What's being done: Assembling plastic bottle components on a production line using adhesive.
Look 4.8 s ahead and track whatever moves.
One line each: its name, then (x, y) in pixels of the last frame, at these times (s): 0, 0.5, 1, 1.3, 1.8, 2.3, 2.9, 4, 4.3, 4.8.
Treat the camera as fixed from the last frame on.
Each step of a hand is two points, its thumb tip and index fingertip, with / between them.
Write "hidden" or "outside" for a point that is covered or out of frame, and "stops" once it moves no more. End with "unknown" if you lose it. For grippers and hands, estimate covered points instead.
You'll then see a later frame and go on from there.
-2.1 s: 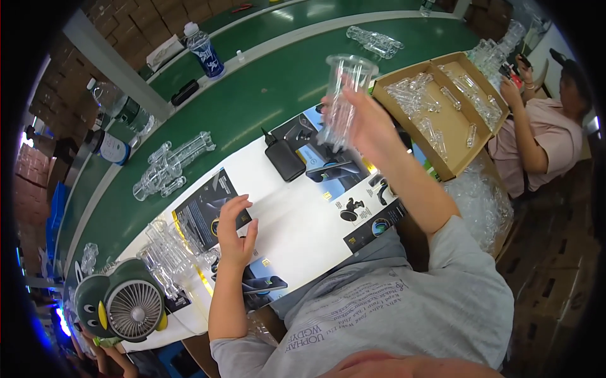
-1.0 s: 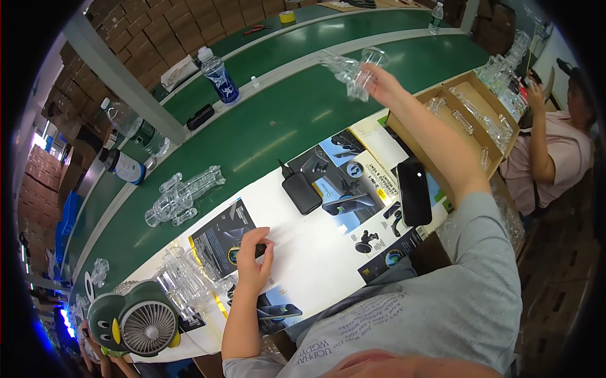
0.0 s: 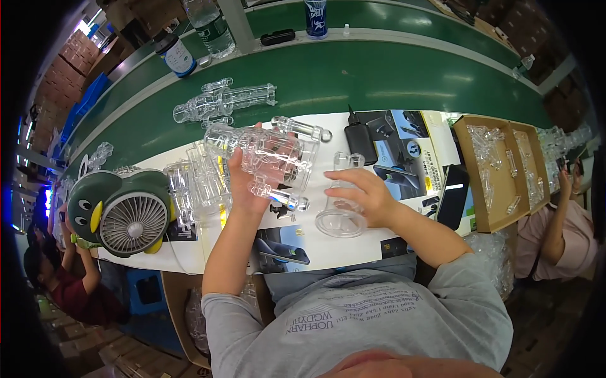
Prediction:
clear plastic flanged leg piece: (345, 196) (351, 173) (339, 175) (336, 176) (334, 181) stops
clear plastic figure body with arms: (265, 155) (261, 145) (265, 142) (264, 141) (273, 143) (274, 143) (275, 143) (280, 146) (282, 146) (286, 146)
left hand: (233, 147)/(264, 126) (227, 141)/(254, 129) (248, 147)/(243, 128) (251, 149)/(239, 130) (265, 153)/(244, 125) unknown
right hand: (343, 204)/(329, 191) (347, 191)/(348, 163) (340, 196)/(344, 160) (337, 201)/(340, 161) (337, 205)/(332, 166) stops

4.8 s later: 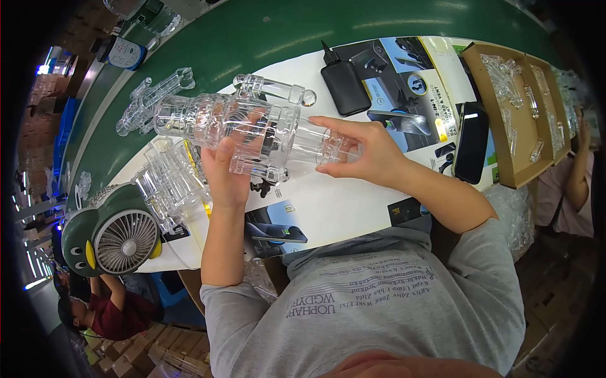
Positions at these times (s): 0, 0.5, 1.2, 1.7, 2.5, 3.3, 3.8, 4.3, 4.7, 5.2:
clear plastic flanged leg piece: (321, 145) (322, 144) (319, 150) (317, 150) (319, 149) (327, 162) (332, 126) (361, 140) (377, 152) (359, 207)
clear plastic figure body with arms: (228, 126) (229, 125) (225, 126) (228, 126) (230, 125) (234, 135) (236, 118) (279, 56) (299, 59) (278, 121)
left hand: (229, 138)/(219, 108) (226, 139)/(220, 105) (240, 153)/(210, 104) (238, 149)/(219, 104) (242, 145)/(224, 105) (252, 170)/(224, 111) (236, 140)/(224, 105) (191, 140)/(224, 100) (209, 128)/(229, 106) (191, 130)/(234, 97)
right hand: (328, 172)/(314, 123) (327, 173)/(314, 123) (323, 177)/(313, 123) (323, 179)/(311, 123) (325, 177)/(314, 126) (336, 186)/(324, 144) (344, 145)/(343, 102) (373, 116)/(334, 132) (387, 111)/(330, 140) (367, 168)/(319, 201)

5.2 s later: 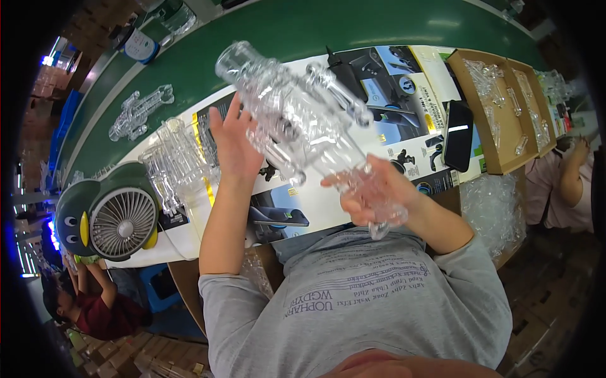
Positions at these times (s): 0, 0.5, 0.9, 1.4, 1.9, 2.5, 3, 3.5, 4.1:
clear plastic flanged leg piece: (360, 184) (327, 234) (328, 231) (409, 66) (379, 8) (339, 5) stops
clear plastic figure body with arms: (286, 112) (253, 179) (256, 171) (327, 34) (333, 16) (291, 26) stops
clear plastic flanged leg piece: hidden hidden hidden hidden hidden hidden (175, 155) (294, 64) (292, 99)
left hand: (210, 108)/(248, 87) (174, 143)/(204, 104) (174, 133)/(207, 94) (235, 107)/(255, 97) (298, 113)/(301, 109) (304, 112)/(306, 111) (310, 120)/(308, 105) (316, 117)/(270, 77) (315, 122)/(295, 95)
right hand: (367, 147)/(323, 180) (318, 258)/(295, 238) (319, 251)/(296, 232) (399, 78)/(395, 50) (380, 22)/outside (276, 49)/(243, 41) (192, 149)/(173, 161) (301, 90)/(291, 49) (363, 82)/(343, 71)

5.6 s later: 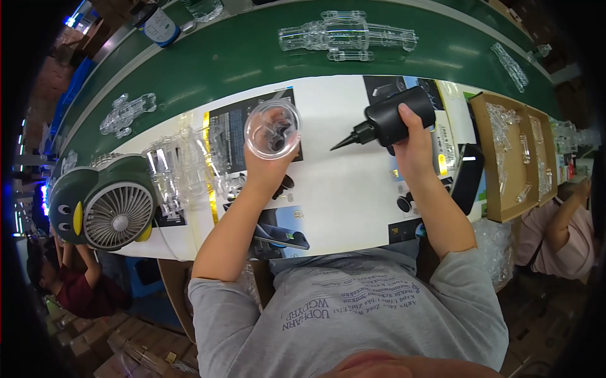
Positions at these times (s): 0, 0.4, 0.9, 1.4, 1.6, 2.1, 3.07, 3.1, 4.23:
clear plastic flanged leg piece: (273, 130) (299, 123) (306, 127) (309, 121) (305, 117) (301, 113) stops
black glue bottle with nozzle: (398, 115) (401, 115) (402, 113) (409, 113) (399, 109) (398, 105) (405, 107) (405, 107) (418, 111)
left hand: (296, 138)/(280, 114) (311, 133)/(295, 110) (315, 136)/(301, 112) (318, 133)/(301, 111) (317, 130)/(299, 110) (316, 128)/(296, 109) (319, 137)/(300, 114) (319, 137)/(300, 114) (316, 137)/(293, 109)
right hand: (403, 106)/(395, 97) (414, 100)/(398, 107) (412, 99)/(399, 114) (416, 102)/(397, 112) (413, 101)/(396, 112) (414, 102)/(397, 109) (418, 102)/(398, 111) (419, 102)/(398, 111) (430, 107)/(411, 115)

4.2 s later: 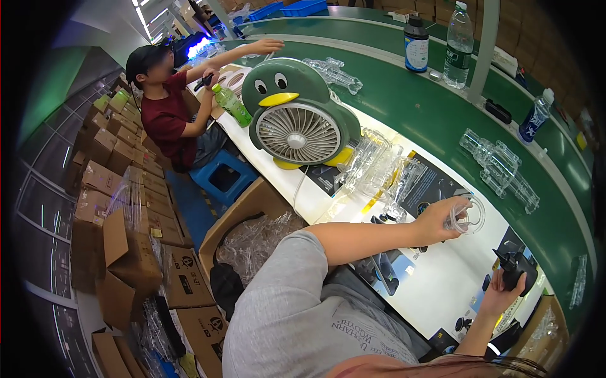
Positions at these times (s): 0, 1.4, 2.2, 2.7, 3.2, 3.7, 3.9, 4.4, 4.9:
clear plastic flanged leg piece: (466, 214) hidden (450, 221) (450, 222) (453, 224) (456, 220) (460, 219) stops
black glue bottle with nozzle: (516, 271) (498, 271) (502, 270) (503, 270) stops
right hand: (524, 274)/(512, 270) (496, 268)/(499, 260) (501, 266)/(503, 258) (502, 265)/(505, 258) stops

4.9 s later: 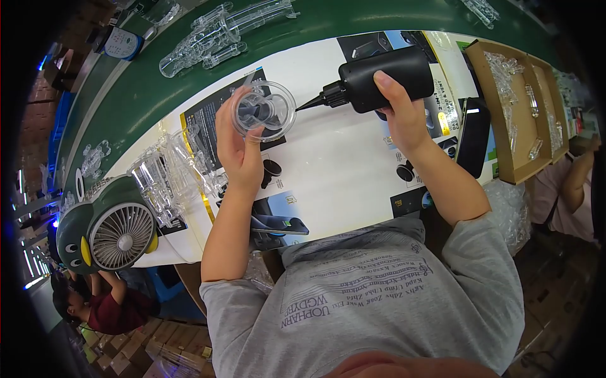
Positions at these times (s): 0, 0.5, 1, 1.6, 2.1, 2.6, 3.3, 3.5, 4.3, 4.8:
clear plastic flanged leg piece: (264, 112) (265, 115) (268, 121) (272, 130) (276, 139) (278, 149) (282, 161) (282, 161) (284, 164) (286, 170)
left hand: (262, 122)/(243, 93) (258, 121)/(244, 93) (258, 127)/(248, 99) (259, 136)/(255, 104) (257, 140)/(264, 114) (258, 140)/(280, 121) (268, 146)/(290, 142) (269, 146)/(291, 145) (270, 146)/(292, 149) (277, 149)/(296, 154)
right hand: (375, 79)/(371, 71) (378, 79)/(375, 69) (379, 78)/(375, 68) (386, 79)/(380, 67) (392, 78)/(379, 63) (394, 78)/(375, 65) (391, 82)/(374, 64) stops

